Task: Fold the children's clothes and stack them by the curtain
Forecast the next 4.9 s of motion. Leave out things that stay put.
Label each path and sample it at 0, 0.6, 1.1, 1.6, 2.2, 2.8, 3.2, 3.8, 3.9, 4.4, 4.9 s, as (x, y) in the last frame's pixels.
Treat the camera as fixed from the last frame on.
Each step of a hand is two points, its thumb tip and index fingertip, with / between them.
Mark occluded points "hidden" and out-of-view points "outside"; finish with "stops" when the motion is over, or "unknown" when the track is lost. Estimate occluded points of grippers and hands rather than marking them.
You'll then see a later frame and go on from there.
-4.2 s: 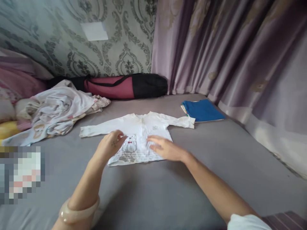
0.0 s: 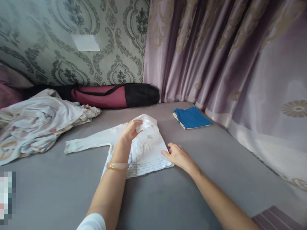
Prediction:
white baby shirt with bear print: (138, 148) (133, 148) (133, 147) (133, 149) (132, 149) (131, 148) (133, 149) (128, 149) (128, 149) (133, 148) (133, 149)
left hand: (143, 122)/(145, 117) (128, 127)/(128, 124) (126, 124)/(124, 123) (149, 121)/(149, 123) (150, 122)/(148, 123) (148, 120)/(148, 121) (150, 122)/(147, 119) (168, 162)/(161, 149) (169, 164)/(162, 150) (137, 136)/(138, 134) (115, 138)/(116, 134)
right hand: (164, 152)/(167, 151) (164, 157)/(157, 156) (163, 149)/(162, 147) (162, 165)/(159, 162) (166, 169)/(156, 168) (163, 171)/(155, 167) (163, 167)/(160, 169) (147, 130)/(144, 125) (145, 129)/(145, 123) (148, 123)/(146, 120) (124, 141)/(123, 142)

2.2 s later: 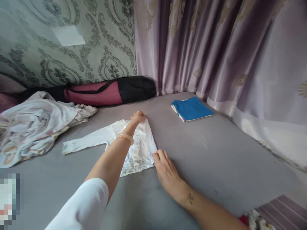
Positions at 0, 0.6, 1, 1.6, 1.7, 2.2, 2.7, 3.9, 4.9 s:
left hand: (147, 117)/(145, 118) (144, 115)/(145, 115) (146, 117)/(143, 114) (166, 157)/(159, 144) (167, 159)/(160, 145) (131, 132)/(134, 131) (111, 136)/(113, 132) (165, 163)/(166, 160) (114, 128)/(118, 128)
right hand: (163, 165)/(153, 163) (160, 167)/(153, 163) (160, 162)/(157, 164) (144, 125)/(141, 120) (142, 124)/(142, 118) (144, 118)/(143, 115) (120, 139)/(120, 140) (170, 112)/(171, 107) (144, 118)/(140, 117)

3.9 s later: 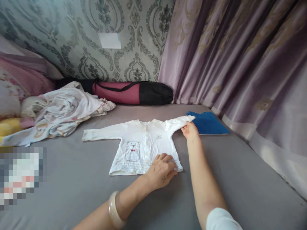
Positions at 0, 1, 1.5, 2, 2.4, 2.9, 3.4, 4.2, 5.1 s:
left hand: (176, 173)/(176, 169) (131, 127)/(134, 127) (136, 125)/(134, 122) (133, 124)/(133, 123) (131, 128)/(132, 119) (133, 126)/(134, 125) (133, 126)/(133, 124) (132, 127)/(134, 125) (148, 130)/(141, 123)
right hand: (185, 122)/(187, 118) (158, 123)/(154, 121) (164, 122)/(160, 121) (162, 120)/(159, 120) (161, 120)/(159, 122) (162, 122)/(160, 122) (168, 148)/(169, 147) (173, 166)/(166, 162) (153, 145)/(156, 134)

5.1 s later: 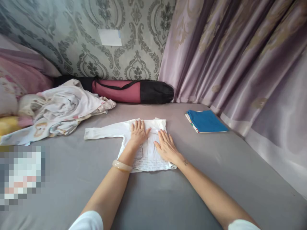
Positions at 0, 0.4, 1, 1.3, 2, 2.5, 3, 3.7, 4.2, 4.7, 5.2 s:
left hand: (150, 128)/(143, 121) (150, 130)/(143, 123) (106, 125)/(107, 124) (90, 132)/(84, 134) (95, 134)/(86, 136) (95, 128)/(92, 128) (120, 122)/(119, 118) (142, 134)/(147, 127) (127, 133)/(126, 125) (131, 136)/(138, 128) (132, 138)/(137, 130)

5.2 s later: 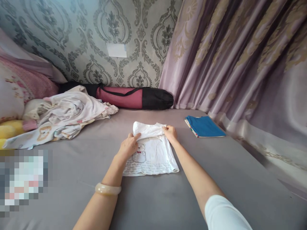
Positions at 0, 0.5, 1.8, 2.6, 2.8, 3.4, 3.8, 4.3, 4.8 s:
left hand: (135, 142)/(140, 134) (137, 142)/(139, 134) (137, 141)/(132, 145) (134, 163)/(137, 159) (139, 161)/(137, 164) (141, 141)/(139, 133) (136, 139)/(135, 133) (136, 158)/(129, 161) (136, 164)/(131, 164)
right hand: (164, 128)/(164, 131) (164, 129)/(165, 131) (137, 123)/(135, 122) (140, 142)/(138, 134) (142, 136)/(140, 131) (155, 136)/(155, 130) (161, 131)/(159, 126) (170, 156)/(178, 160) (173, 165)/(177, 165)

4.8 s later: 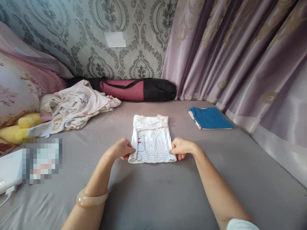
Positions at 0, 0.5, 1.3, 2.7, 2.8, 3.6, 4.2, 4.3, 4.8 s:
white baby shirt with bear print: (152, 139) (151, 138) (152, 131) (153, 138) stops
left hand: (135, 152)/(131, 153) (138, 145)/(136, 149) (134, 137)/(136, 140) (136, 130)/(136, 129) (136, 130)/(135, 128) (135, 135)/(133, 127) (133, 137)/(136, 131) (133, 137)/(136, 131) (145, 134)/(145, 128)
right hand: (172, 155)/(175, 156) (174, 150)/(169, 150) (173, 139)/(173, 141) (173, 129)/(171, 130) (172, 129)/(171, 130) (172, 132)/(171, 129) (172, 136)/(169, 131) (173, 137)/(170, 132) (161, 133)/(158, 128)

